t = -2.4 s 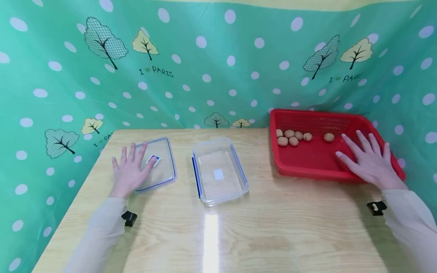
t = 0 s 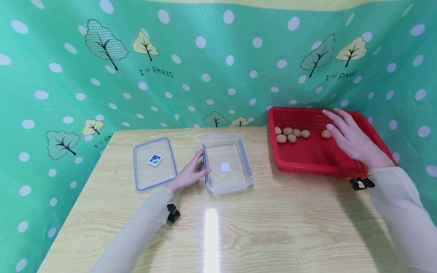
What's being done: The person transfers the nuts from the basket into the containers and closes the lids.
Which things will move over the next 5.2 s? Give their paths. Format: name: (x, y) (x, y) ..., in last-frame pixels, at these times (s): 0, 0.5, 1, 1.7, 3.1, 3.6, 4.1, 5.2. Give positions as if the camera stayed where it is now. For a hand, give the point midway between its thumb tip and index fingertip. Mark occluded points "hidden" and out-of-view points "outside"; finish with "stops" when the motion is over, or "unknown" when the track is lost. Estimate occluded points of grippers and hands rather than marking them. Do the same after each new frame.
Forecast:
walnut: (326, 134) (326, 134) (326, 134) (326, 134) (313, 141) (311, 136) (306, 127) (281, 123)
right hand: (326, 120) (321, 109) (328, 113) (327, 131) (315, 141) (313, 135) (308, 127) (283, 122)

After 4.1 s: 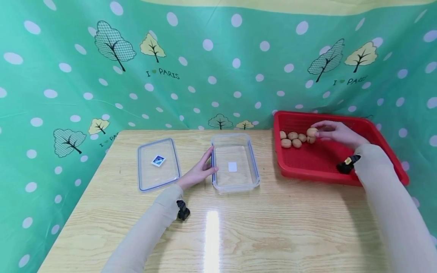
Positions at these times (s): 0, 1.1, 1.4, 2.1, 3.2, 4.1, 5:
walnut: (312, 132) (287, 127) (276, 132) (254, 139) (223, 140) (217, 143) (218, 153)
right hand: (314, 132) (289, 127) (277, 130) (254, 137) (222, 138) (214, 141) (218, 145)

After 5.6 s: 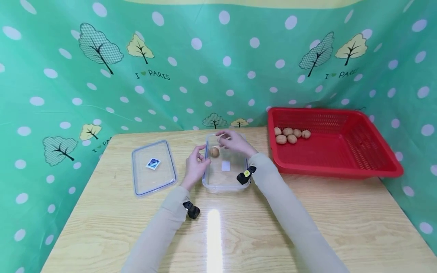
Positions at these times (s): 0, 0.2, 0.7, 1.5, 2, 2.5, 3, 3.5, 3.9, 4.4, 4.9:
right hand: (214, 137) (216, 135) (224, 136) (261, 142) (280, 136) (295, 118) (298, 116) (299, 121) (301, 126) (305, 129) (303, 137)

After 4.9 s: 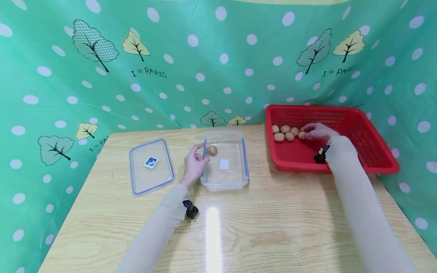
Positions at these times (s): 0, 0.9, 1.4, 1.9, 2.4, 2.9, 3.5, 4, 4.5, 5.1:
walnut: (302, 135) (295, 129) (287, 123) (277, 118) (262, 122) (246, 129) (228, 136) (219, 141) (219, 142) (221, 148)
right hand: (301, 134) (296, 128) (287, 122) (277, 118) (262, 120) (244, 127) (226, 133) (216, 138) (216, 140) (215, 144)

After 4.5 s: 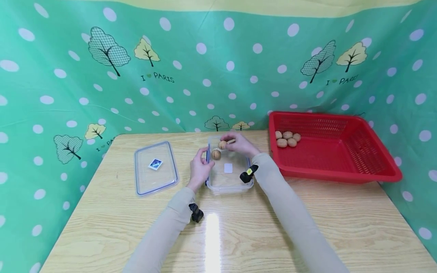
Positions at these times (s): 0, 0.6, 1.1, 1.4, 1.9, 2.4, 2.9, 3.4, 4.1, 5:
right hand: (220, 143) (219, 147) (220, 145) (227, 141) (233, 137) (244, 138) (257, 141) (273, 140) (288, 131) (290, 145)

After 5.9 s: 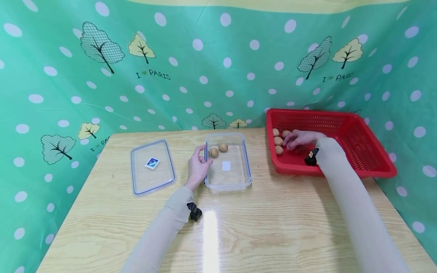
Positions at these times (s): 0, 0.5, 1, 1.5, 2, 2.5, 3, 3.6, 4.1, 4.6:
walnut: (278, 141) (278, 140) (279, 146) (280, 139) (277, 131) (263, 138) (246, 150) (228, 170) (218, 179) (215, 181)
right hand: (285, 148) (280, 140) (277, 144) (279, 137) (277, 130) (262, 135) (243, 149) (224, 169) (214, 179) (213, 182)

